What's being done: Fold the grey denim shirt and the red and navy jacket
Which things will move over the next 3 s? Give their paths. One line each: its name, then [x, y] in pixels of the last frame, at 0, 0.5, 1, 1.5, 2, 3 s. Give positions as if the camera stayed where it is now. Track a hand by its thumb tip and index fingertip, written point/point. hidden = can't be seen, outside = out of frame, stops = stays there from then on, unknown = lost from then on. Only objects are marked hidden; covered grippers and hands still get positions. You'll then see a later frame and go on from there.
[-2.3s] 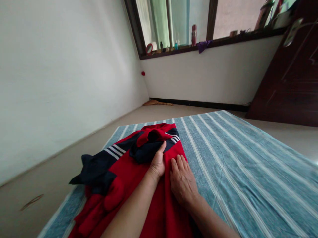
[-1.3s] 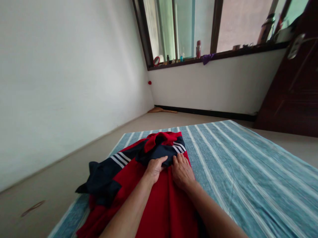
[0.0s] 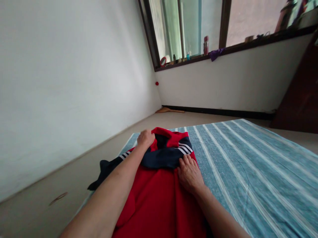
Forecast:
red and navy jacket: [155, 184] [153, 182] [146, 178] [146, 178] [145, 176] [150, 177]
left hand: [152, 133]/[151, 133] [128, 136]/[124, 135] [190, 144]/[189, 139] [189, 141]/[185, 139] [180, 138]/[177, 138] [176, 136]/[178, 137]

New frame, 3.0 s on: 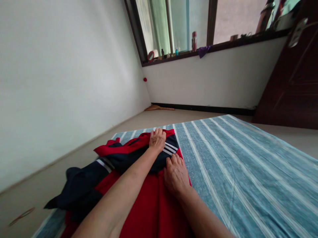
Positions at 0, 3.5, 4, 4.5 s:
red and navy jacket: [133, 184] [130, 196] [118, 213] [134, 203]
left hand: [163, 136]/[166, 136] [93, 144]/[90, 142] [153, 186]/[154, 179] [129, 179]/[135, 174]
right hand: [168, 168]/[167, 161] [161, 173]/[166, 162] [164, 174]/[166, 162] [170, 165]/[167, 160]

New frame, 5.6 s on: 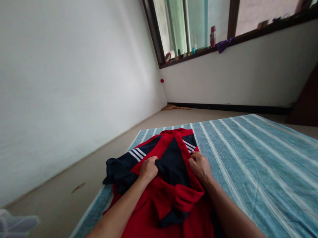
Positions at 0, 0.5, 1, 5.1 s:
right hand: [192, 159]/[188, 163] [192, 159]/[190, 165] [192, 157]/[191, 163] outside

